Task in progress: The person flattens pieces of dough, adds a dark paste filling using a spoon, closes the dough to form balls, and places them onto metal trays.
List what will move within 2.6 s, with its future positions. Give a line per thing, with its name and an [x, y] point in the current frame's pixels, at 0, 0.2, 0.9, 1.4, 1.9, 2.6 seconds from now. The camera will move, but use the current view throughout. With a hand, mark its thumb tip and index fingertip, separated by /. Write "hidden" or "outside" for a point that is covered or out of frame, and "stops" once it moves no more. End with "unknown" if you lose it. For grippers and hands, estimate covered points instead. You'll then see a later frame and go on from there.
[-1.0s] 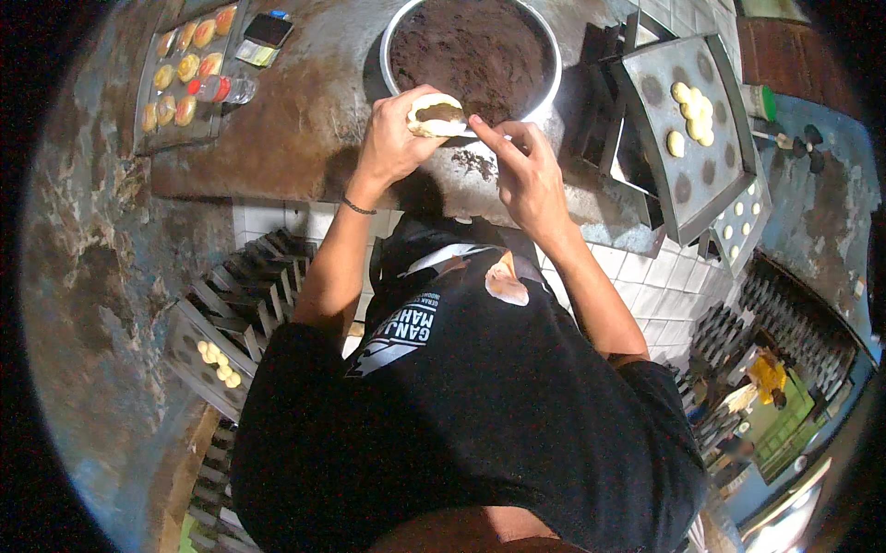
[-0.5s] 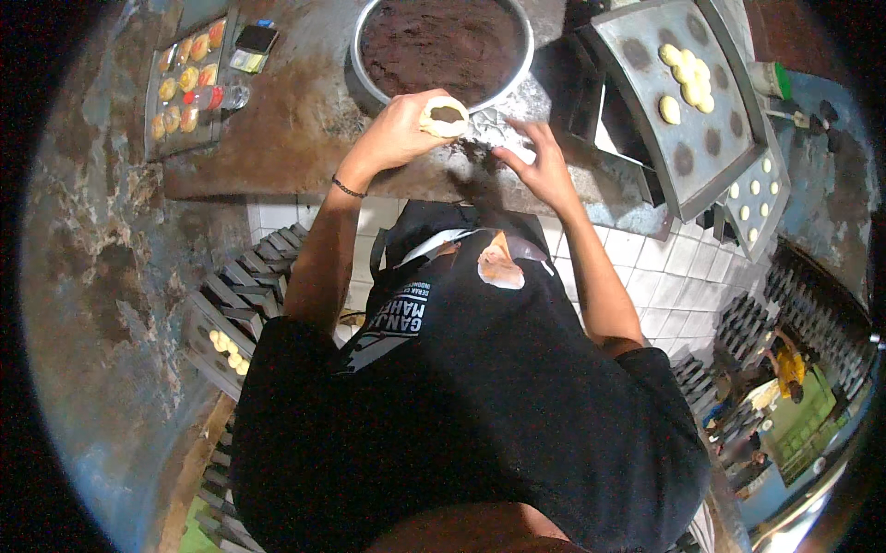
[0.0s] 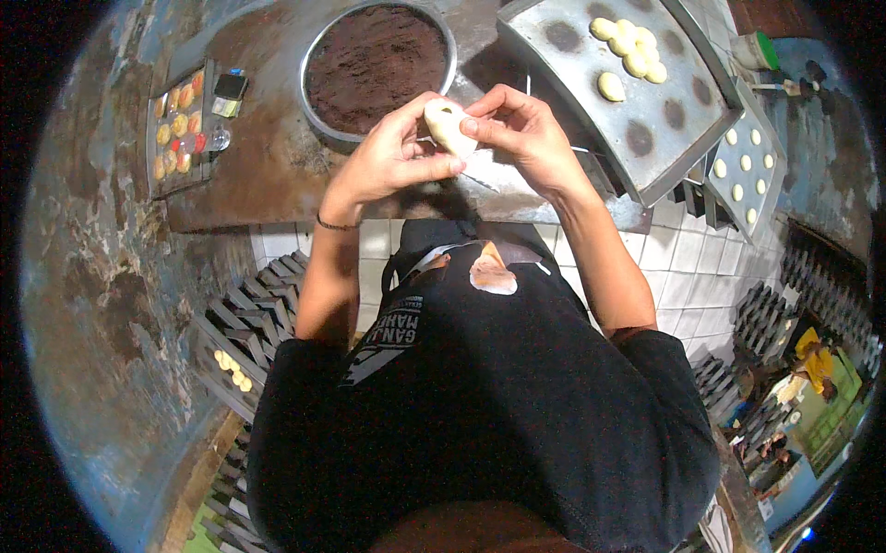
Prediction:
dough piece with dark filling: [448, 126] [482, 123] [560, 89] [617, 117] [571, 40] [550, 45]
left hand: [463, 148]/[465, 119] [488, 129]/[498, 114] [610, 89]/[599, 66] [655, 135]/[655, 101] [571, 47]/[563, 11] [437, 120]/[403, 90]
right hand: [466, 132]/[467, 120] [488, 156]/[492, 87] [563, 114]/[564, 76] [621, 122]/[599, 93] [571, 49]/[567, 22] [545, 38]/[547, 15]

